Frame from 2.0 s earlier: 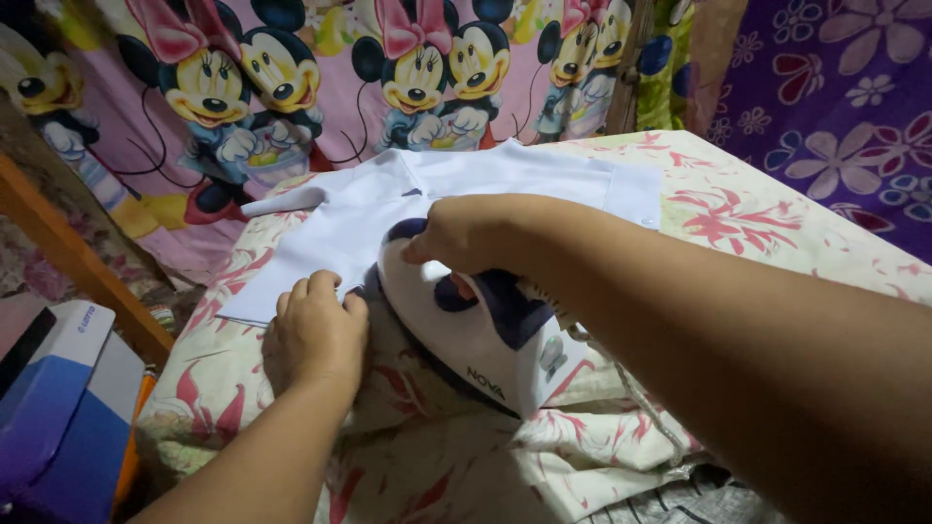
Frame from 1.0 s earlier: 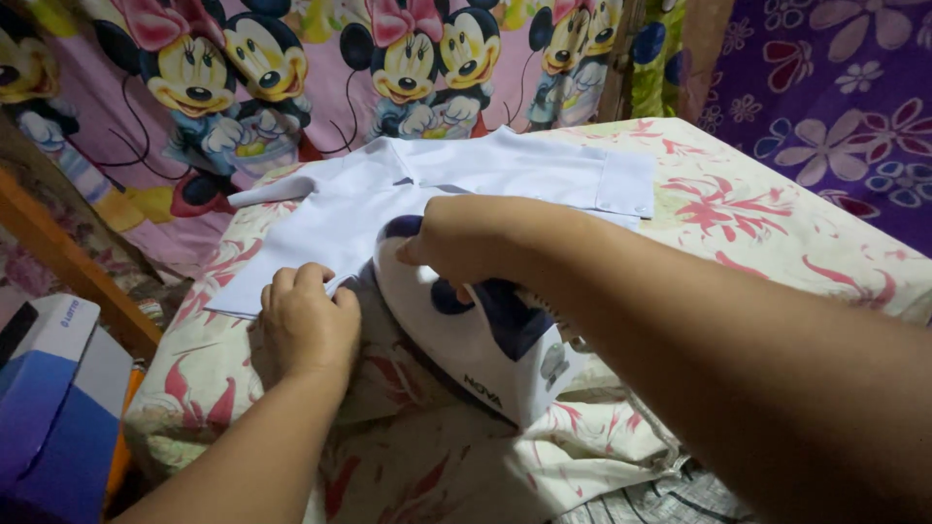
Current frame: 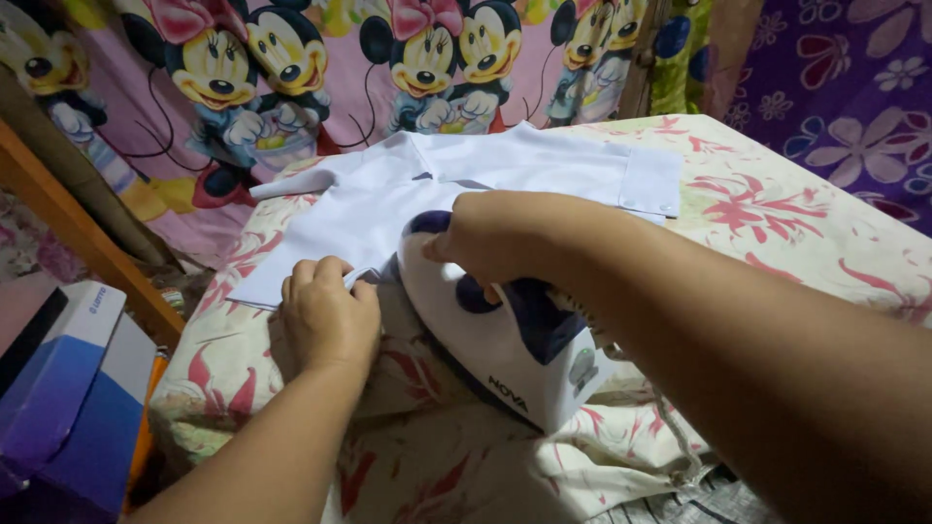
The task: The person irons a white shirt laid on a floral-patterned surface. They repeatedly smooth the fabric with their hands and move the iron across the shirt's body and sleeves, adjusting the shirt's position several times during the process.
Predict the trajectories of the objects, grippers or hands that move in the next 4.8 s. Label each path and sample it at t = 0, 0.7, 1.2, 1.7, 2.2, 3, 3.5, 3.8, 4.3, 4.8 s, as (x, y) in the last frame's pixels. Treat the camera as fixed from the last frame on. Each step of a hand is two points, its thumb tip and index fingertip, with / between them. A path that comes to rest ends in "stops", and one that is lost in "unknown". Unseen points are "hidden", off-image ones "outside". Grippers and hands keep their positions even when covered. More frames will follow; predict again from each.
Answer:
white and navy Nova iron: (492, 319) (462, 274) (482, 309) (505, 294) (367, 303) (348, 324) (329, 272) (343, 285) (347, 325) (344, 295)
left hand: (358, 282)/(345, 271) (361, 284)/(349, 271) (362, 288)/(342, 280) (302, 312)/(293, 309) (242, 267)/(219, 266) (237, 271)/(232, 275) (226, 269)/(225, 269) (232, 274)/(237, 276) (223, 268)/(223, 270) (221, 267)/(221, 270)
right hand: (425, 254)/(491, 287) (398, 225)/(445, 252) (411, 240)/(470, 277) (457, 215)/(480, 247) (297, 218)/(325, 227) (365, 259)/(340, 259) (344, 219)/(307, 214) (315, 242)/(316, 239) (365, 265)/(331, 258) (350, 228)/(331, 229)

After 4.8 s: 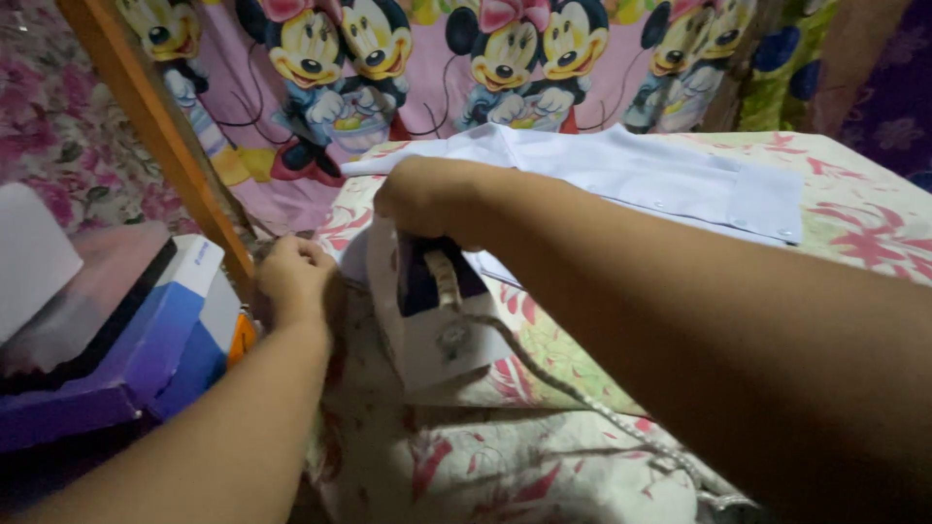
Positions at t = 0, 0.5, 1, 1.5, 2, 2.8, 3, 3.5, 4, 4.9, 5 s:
white and navy Nova iron: (433, 295) (424, 262) (450, 325) (572, 222) (525, 222) (475, 201) (473, 202) (544, 238) (611, 280) (554, 241) (562, 253)
left hand: (314, 251)/(313, 254) (307, 244)/(303, 258) (269, 219)/(297, 256) (363, 255)/(334, 264) (389, 264)/(362, 244) (389, 265)/(364, 247) (385, 264)/(362, 248) stops
right hand: (448, 229)/(428, 227) (370, 190)/(369, 200) (393, 258)/(390, 247) (530, 151)/(517, 147) (484, 183)/(485, 169) (438, 165)/(445, 146) (437, 166)/(442, 146) (503, 180)/(534, 179) (574, 192)/(584, 208) (532, 187)/(542, 190) (543, 203)/(546, 200)

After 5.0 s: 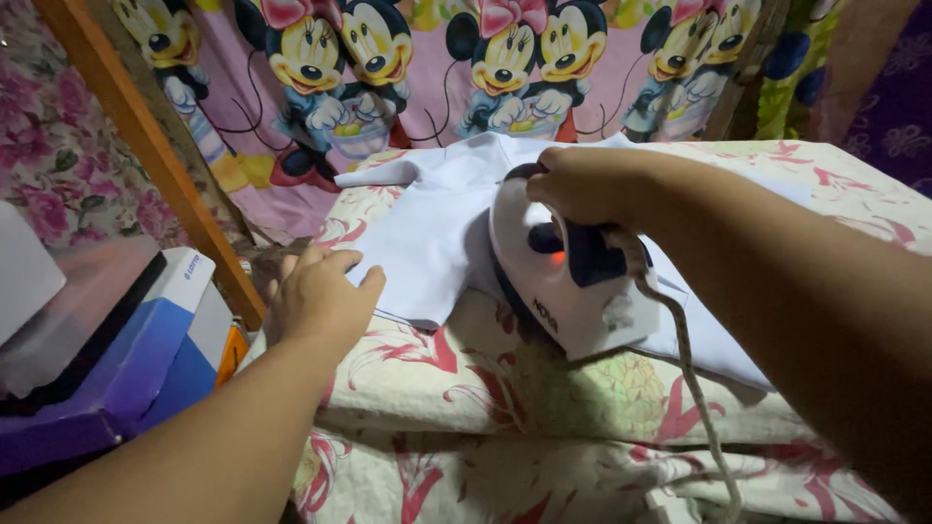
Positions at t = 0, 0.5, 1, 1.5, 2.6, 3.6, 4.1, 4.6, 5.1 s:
white and navy Nova iron: (565, 262) (550, 242) (564, 258) (545, 239) (489, 212) (621, 230) (592, 244) (525, 233) (507, 229)
right hand: (545, 211)/(548, 208) (515, 178)/(533, 191) (530, 194)/(550, 204) (518, 170)/(538, 189) (467, 184)/(463, 144) (626, 193)/(590, 182) (568, 192)/(568, 185) (501, 191)/(514, 173) (536, 200)/(494, 187)

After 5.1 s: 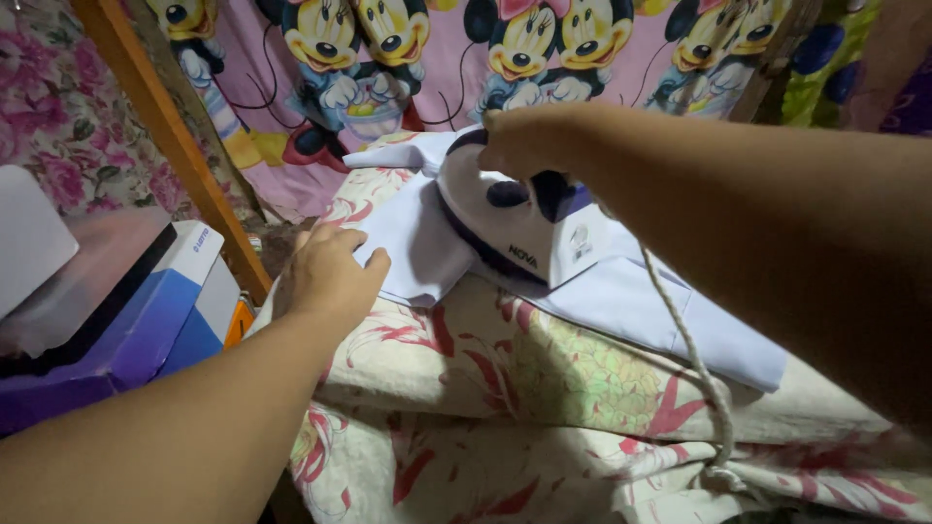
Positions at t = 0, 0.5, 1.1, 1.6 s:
white and navy Nova iron: (514, 211) (547, 246) (590, 298) (604, 292)
right hand: (545, 183)/(503, 169) (545, 203)/(536, 200) (558, 229)/(583, 193) (569, 214)/(584, 208)

